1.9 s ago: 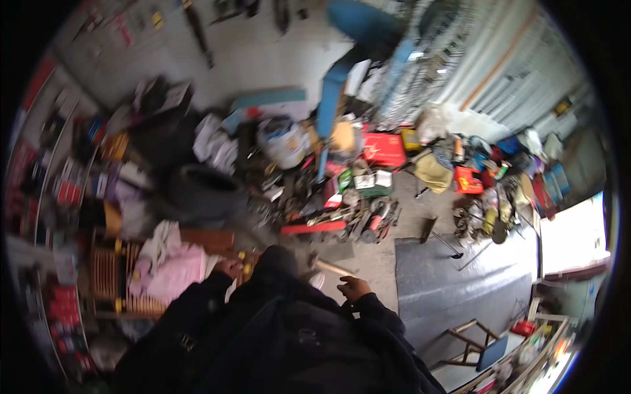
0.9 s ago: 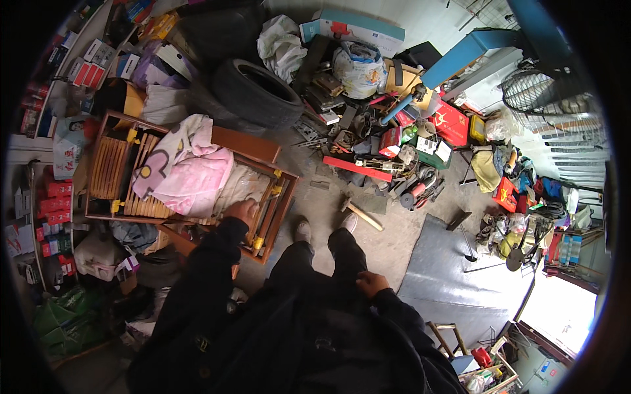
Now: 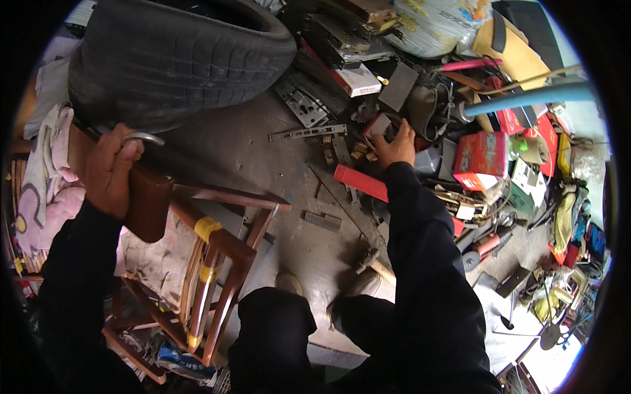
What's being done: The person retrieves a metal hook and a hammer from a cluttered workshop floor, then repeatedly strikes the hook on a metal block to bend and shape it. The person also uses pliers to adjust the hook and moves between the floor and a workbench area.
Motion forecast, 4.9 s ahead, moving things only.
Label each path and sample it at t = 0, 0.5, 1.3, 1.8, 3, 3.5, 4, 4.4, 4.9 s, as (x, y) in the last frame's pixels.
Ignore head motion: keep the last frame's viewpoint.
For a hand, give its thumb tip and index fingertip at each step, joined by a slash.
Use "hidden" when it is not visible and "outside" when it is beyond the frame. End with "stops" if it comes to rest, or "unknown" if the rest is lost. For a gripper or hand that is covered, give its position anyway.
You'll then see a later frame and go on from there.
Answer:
curved metal hook: (136, 137) (133, 136) (137, 138) (131, 136) (133, 132) (135, 129) (138, 126) (137, 118) (140, 119)
clear plastic bag: hidden (366, 111) (366, 111) (365, 110) (355, 127) (355, 132) (323, 168) (337, 168) (346, 150)
right hand: (374, 132)/(406, 118) (371, 127)/(398, 119) (364, 133)/(384, 117) (357, 123)/(363, 118) (335, 161)/(345, 164) (363, 129)/(371, 110) (328, 177)/(328, 160) (350, 174)/(348, 169) (355, 168)/(351, 151)

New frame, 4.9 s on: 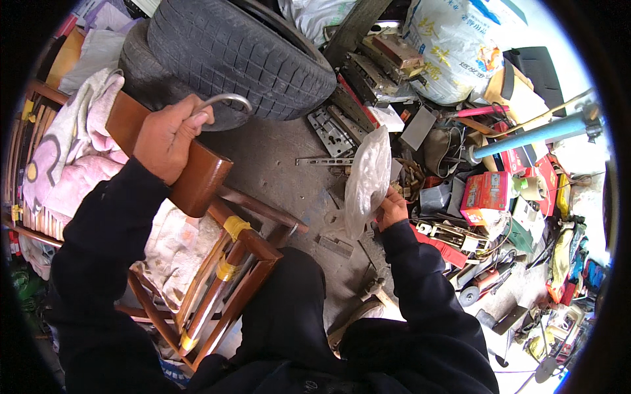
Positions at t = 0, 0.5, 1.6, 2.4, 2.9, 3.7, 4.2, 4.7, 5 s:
curved metal hook: (209, 101) (386, 159) (393, 81) (384, 191) (412, 214) (388, 39) (382, 43) (388, 51) (387, 52)
clear plastic bag: (368, 180) (411, 223) (418, 173) (433, 200) (441, 248) (450, 215) stops
left hand: (201, 113)/(203, 123) (399, 182)/(364, 163) (389, 97)/(377, 106) (373, 221)/(413, 185) (400, 230)/(397, 224) (392, 54)/(387, 61) (390, 59)/(383, 66) (393, 65)/(384, 68) (394, 63)/(385, 68)
right hand: (374, 198)/(372, 181) (412, 251)/(410, 230) (438, 223)/(429, 217) (413, 239)/(405, 222) (378, 248)/(383, 201) (452, 222)/(456, 208) (453, 220)/(453, 218) (440, 218)/(447, 218) (438, 217)/(445, 218)

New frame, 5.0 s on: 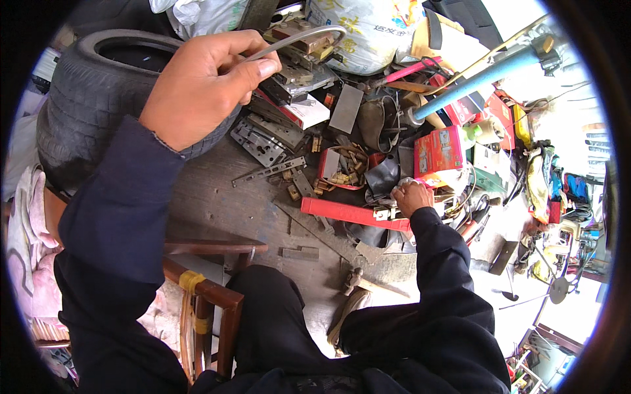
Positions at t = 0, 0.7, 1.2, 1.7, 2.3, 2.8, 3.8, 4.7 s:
curved metal hook: (266, 51) (269, 53) (273, 56) (271, 53) (274, 58) (269, 49) (257, 39) (266, 43)
clear plastic bag: (404, 187) (418, 186) stops
gray-brown sanding belt loop: (379, 124) (379, 124) (379, 124) (379, 124) (379, 124) (380, 114) (397, 116) (400, 114)
left hand: (277, 63)/(271, 71) (273, 66)/(274, 72) (273, 68)/(273, 76) (272, 64)/(273, 76) (284, 63)/(281, 75) (271, 59)/(266, 73) (257, 58)/(253, 70) (266, 58)/(263, 70)
right hand: (395, 191)/(402, 189) (384, 188)/(388, 178) (385, 176)/(385, 166) (368, 158)/(370, 146) (332, 119)/(363, 113) (351, 125)/(375, 115) (404, 130)/(412, 129) (411, 125)/(413, 121)

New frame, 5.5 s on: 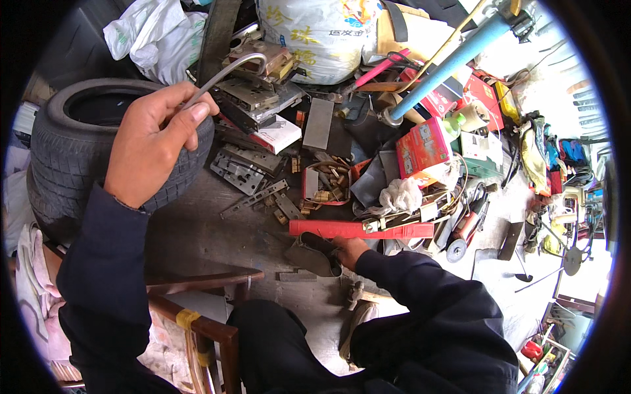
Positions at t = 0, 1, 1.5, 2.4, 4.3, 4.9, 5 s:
curved metal hook: (205, 89) (195, 86) (188, 83) (176, 80) (197, 85) (203, 88) (204, 89)
left hand: (204, 105)/(211, 112) (195, 105)/(196, 116) (186, 106)/(191, 114) (175, 105)/(181, 110) (197, 102)/(204, 108) (203, 98)/(210, 106) (205, 97)/(210, 106)
right hand: (337, 254)/(332, 244) (345, 147)/(359, 142) (331, 153)/(335, 133) (341, 146)/(350, 124) (316, 172)/(317, 160) (323, 174)/(327, 165) (320, 168)/(321, 160)

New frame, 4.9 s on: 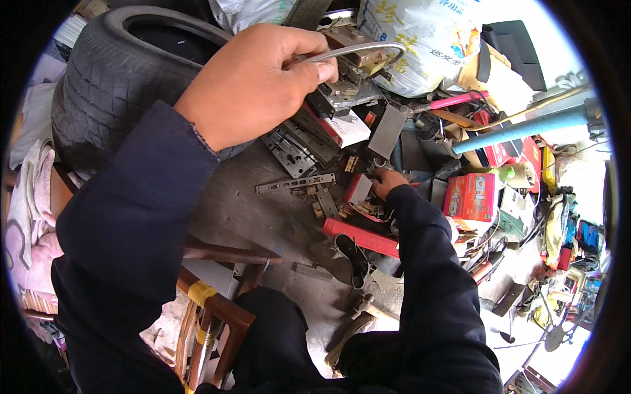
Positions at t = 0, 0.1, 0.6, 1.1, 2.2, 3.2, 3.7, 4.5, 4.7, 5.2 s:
curved metal hook: (325, 56) (326, 57) (339, 52) (332, 61) (322, 58) (334, 62) (312, 52) (311, 56) (317, 58) (314, 45)
left hand: (325, 68)/(321, 78) (327, 67)/(321, 78) (351, 77)/(338, 98) (332, 74)/(317, 86) (324, 71)/(318, 82) (322, 75)/(312, 87) (322, 66)/(301, 78) (327, 68)/(297, 82) (321, 75)/(309, 93) (316, 64)/(310, 71)
right hand: (370, 180)/(375, 172) (369, 173)/(371, 165) (361, 169)/(369, 170) (359, 170)/(364, 166) (332, 150)/(352, 141) (345, 146)/(351, 137) (345, 159)/(349, 148) (379, 125)/(404, 131) (378, 122)/(407, 130) (374, 134)/(404, 141)

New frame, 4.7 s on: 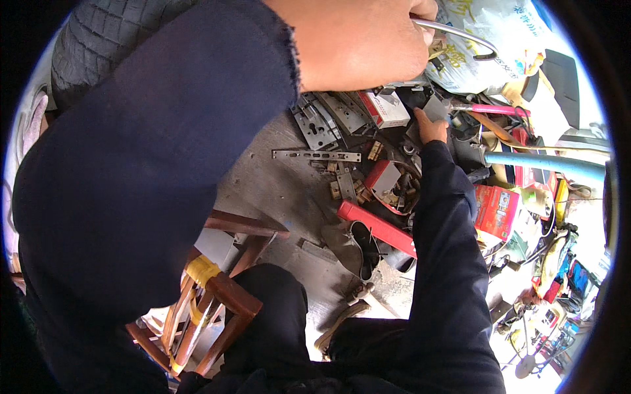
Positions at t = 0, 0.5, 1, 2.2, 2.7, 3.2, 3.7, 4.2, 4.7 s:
curved metal hook: (434, 26) (426, 10) (429, 13) (469, 105) (476, 93) (467, 74) (453, 69) (461, 68) (459, 56)
rectangular gray metal block: (433, 112) (426, 122) (424, 131) (444, 188) (424, 135) (421, 131) (424, 123) (422, 128) (414, 142)
left hand: (435, 47)/(407, 62) (425, 31)/(406, 37) (432, 34)/(408, 37) (449, 112)/(425, 103) (442, 96)/(415, 86) (421, 64)/(414, 54) (412, 64)/(403, 54) (419, 67)/(407, 55) (436, 63)/(414, 55)
right hand: (414, 108)/(440, 124) (408, 120)/(435, 134) (400, 136)/(424, 143) (408, 230)/(413, 222) (402, 130)/(439, 131) (402, 134)/(431, 142) (407, 128)/(444, 121) (403, 133)/(436, 136) (399, 142)/(433, 149)

